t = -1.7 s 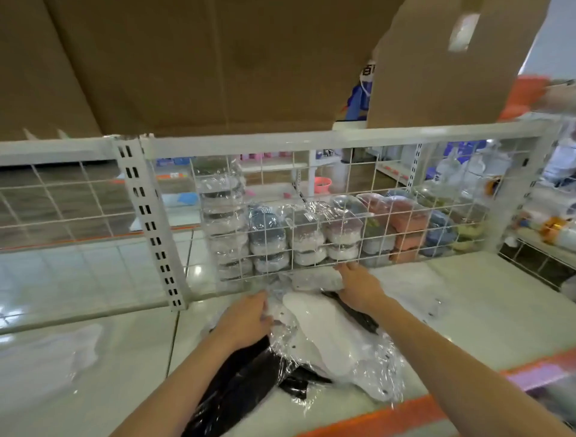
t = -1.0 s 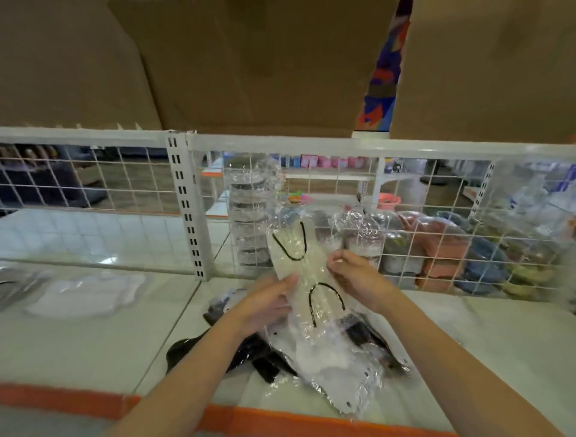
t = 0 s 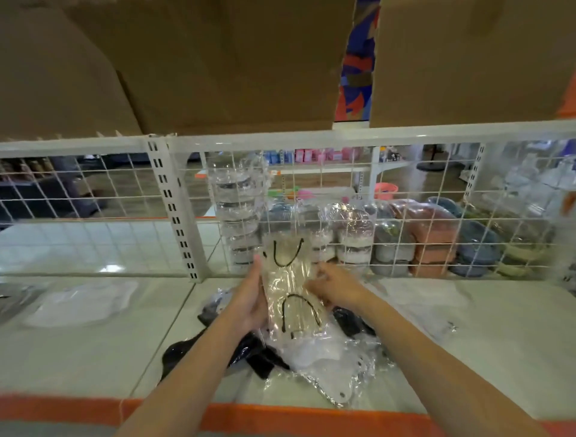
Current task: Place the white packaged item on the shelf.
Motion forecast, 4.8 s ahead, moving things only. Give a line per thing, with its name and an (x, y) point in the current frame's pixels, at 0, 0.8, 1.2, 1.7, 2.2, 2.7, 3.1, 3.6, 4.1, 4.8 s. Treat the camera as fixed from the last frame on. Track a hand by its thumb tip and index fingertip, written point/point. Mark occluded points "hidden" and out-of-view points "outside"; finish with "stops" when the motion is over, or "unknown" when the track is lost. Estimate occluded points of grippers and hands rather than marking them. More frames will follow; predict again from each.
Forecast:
bunch of beige packaged masks with black loops: (291, 287) (318, 297) (317, 297) (328, 300) (337, 300) (307, 294) (266, 308) (233, 313) (250, 306) (242, 308)
white packaged mask: (425, 293) (425, 293) (425, 293) (425, 293) (400, 287) (421, 266) (435, 310) stops
large black-and-white packaged masks: (356, 324) (395, 307) (391, 338) (410, 335) (410, 335) (410, 335) (391, 332) (397, 330) stops
large grey-and-white packaged masks: hidden hidden hidden hidden hidden hidden hidden (315, 296) (315, 296) (310, 307)
left hand: (264, 258)/(287, 270) (316, 284)/(317, 288) (316, 282)/(318, 286) (329, 287)/(331, 292) (337, 287)/(340, 291) (306, 284)/(313, 288) (267, 294)/(272, 300) (229, 299)/(238, 304) (248, 291)/(250, 296) (241, 294)/(247, 296)
right hand: (306, 280)/(309, 282) (392, 292)/(392, 301) (369, 313)/(364, 320) (414, 322)/(412, 287) (413, 272)/(408, 267) (430, 248)/(428, 235) (330, 319)/(332, 314) (313, 305)/(308, 312) (349, 314)/(354, 293) (317, 287)/(322, 296)

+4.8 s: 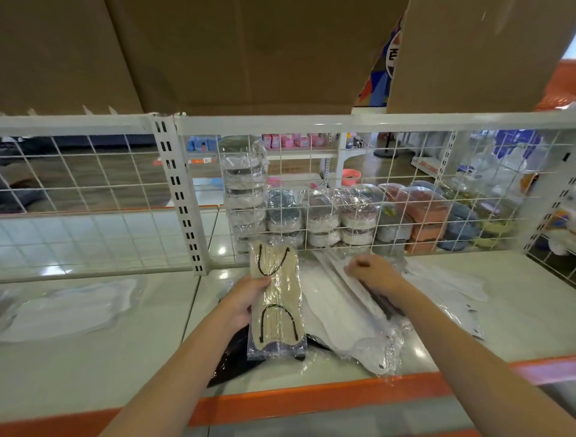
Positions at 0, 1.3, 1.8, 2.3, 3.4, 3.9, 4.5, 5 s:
bunch of beige packaged masks with black loops: (275, 296) (211, 303) (223, 291) (180, 287) (54, 272) (80, 326) outside outside
large grey-and-white packaged masks: (360, 287) (379, 286) stops
left hand: (275, 282)/(277, 283) (208, 290)/(213, 284) (219, 272)/(228, 273) (178, 281)/(179, 270) (20, 275)/(20, 262) (37, 349)/(32, 333) outside outside
right hand: (345, 269)/(352, 277) (268, 284)/(290, 281) (297, 269)/(299, 276) (212, 273)/(214, 264) (99, 277)/(101, 271) (119, 326)/(123, 316) (3, 353)/(10, 348) outside

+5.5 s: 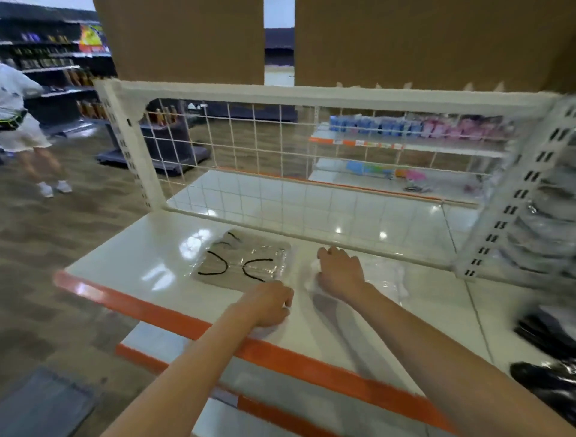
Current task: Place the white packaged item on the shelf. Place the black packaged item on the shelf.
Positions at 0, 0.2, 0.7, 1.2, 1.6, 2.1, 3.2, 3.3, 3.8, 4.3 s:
bunch of black packaged masks: (549, 386) (549, 386) (549, 386) (559, 332) (504, 314) (509, 327) (497, 314) (484, 305) (461, 302) (458, 304)
left hand: (288, 305)/(289, 300) (353, 306)/(351, 300) (515, 353)/(506, 340) (550, 330)/(517, 293) (515, 317)/(516, 310) (518, 322)/(525, 319) (513, 308)/(516, 305) (496, 298)/(504, 297) (472, 287)/(470, 286) (462, 288)/(464, 282)
right hand: (322, 269)/(319, 249) (390, 286)/(383, 268) outside outside outside outside (562, 296)/(556, 300) (563, 326)/(551, 320) (543, 294)/(565, 310) (548, 336)/(549, 323)

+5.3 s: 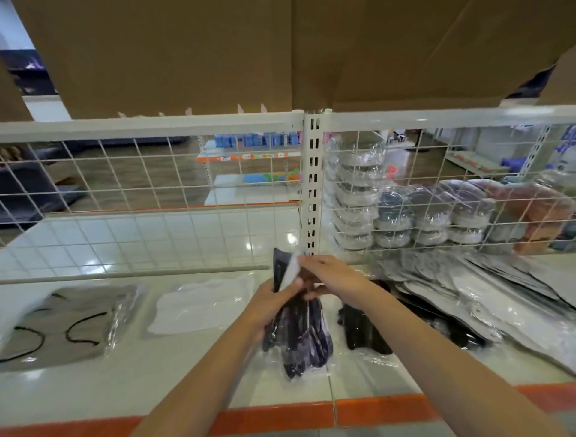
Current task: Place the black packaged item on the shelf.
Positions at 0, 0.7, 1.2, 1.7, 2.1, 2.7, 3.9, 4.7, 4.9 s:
bunch of black packaged masks: (298, 315) (279, 284) (266, 292) (255, 313) (79, 335) outside outside hidden hidden
bunch of black packaged masks: (364, 324) (364, 324) (364, 324) (364, 324) (364, 324) (364, 324) (364, 324) (364, 324) (354, 317)
left hand: (312, 278)/(307, 279) (276, 276)/(270, 268) (216, 301)/(191, 283) (217, 327)/(214, 313) (53, 336)/(38, 321) outside (140, 311)/(151, 302) (340, 308)/(333, 316) (344, 295)/(338, 315)
right hand: (296, 258)/(291, 273) (292, 303)/(295, 287) (298, 287)/(295, 276) (287, 301)/(283, 286) (133, 322)/(142, 305) outside/(3, 306) (188, 293)/(187, 283) (362, 314)/(364, 311) (349, 316)/(359, 303)

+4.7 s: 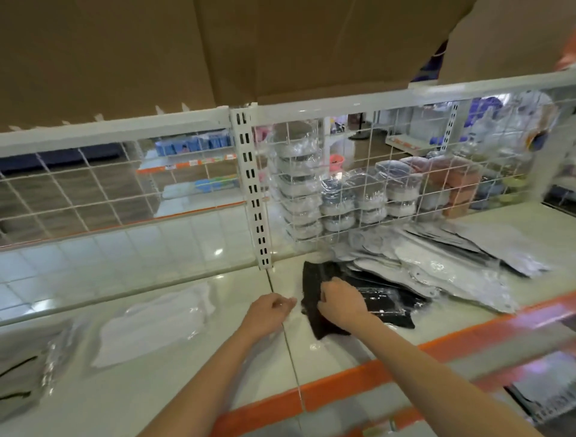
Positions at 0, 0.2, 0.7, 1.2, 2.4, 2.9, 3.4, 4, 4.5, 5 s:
bunch of black packaged masks: (322, 299) (314, 303) (279, 304) (255, 292) (253, 304) (245, 309) (261, 311) (275, 313) (257, 298) (240, 273)
left hand: (295, 297)/(291, 305) (298, 283)/(296, 304) (294, 286)/(297, 297) (256, 295)/(259, 283) (242, 298)/(252, 291) (229, 297)/(240, 294) (255, 309)/(253, 295) (264, 288)/(274, 291) (266, 281)/(254, 271) (205, 279)/(197, 269)
right hand: (318, 298)/(320, 295) (305, 302)/(314, 289) (294, 310)/(292, 307) (336, 296)/(335, 287) (322, 281)/(326, 294) (316, 306)/(319, 295) (298, 305)/(297, 289) (282, 295)/(277, 298) (272, 308)/(267, 284) (273, 282)/(273, 263)

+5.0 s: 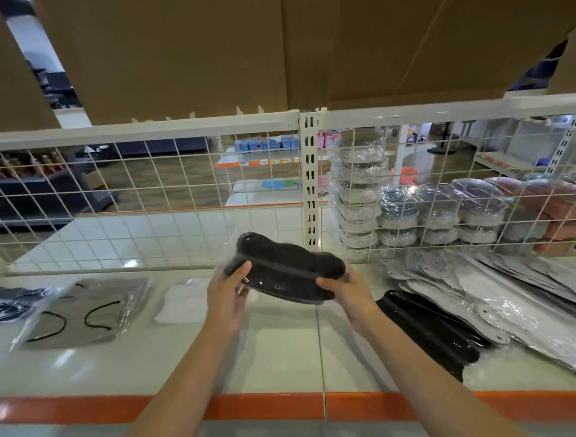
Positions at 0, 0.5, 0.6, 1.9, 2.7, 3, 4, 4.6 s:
bunch of black packaged masks: (286, 268) (294, 309) (297, 312) (15, 317) (21, 313) (21, 313) hidden hidden
black packaged masks in clear wrap: (428, 333) (428, 333) (428, 333) (428, 333) (428, 333) (428, 333) (402, 326) (353, 308)
left hand: (253, 265)/(248, 255) (264, 325)/(252, 300) (263, 330)/(252, 298) outside (87, 301)/(94, 297) (202, 301)/(211, 293) (397, 303)/(385, 312) (339, 300)/(351, 297)
right hand: (316, 282)/(318, 264) (322, 308)/(324, 291) (317, 310)/(321, 298) outside (129, 281)/(131, 268) (245, 289)/(246, 276) (391, 298)/(387, 299) (445, 307)/(438, 299)

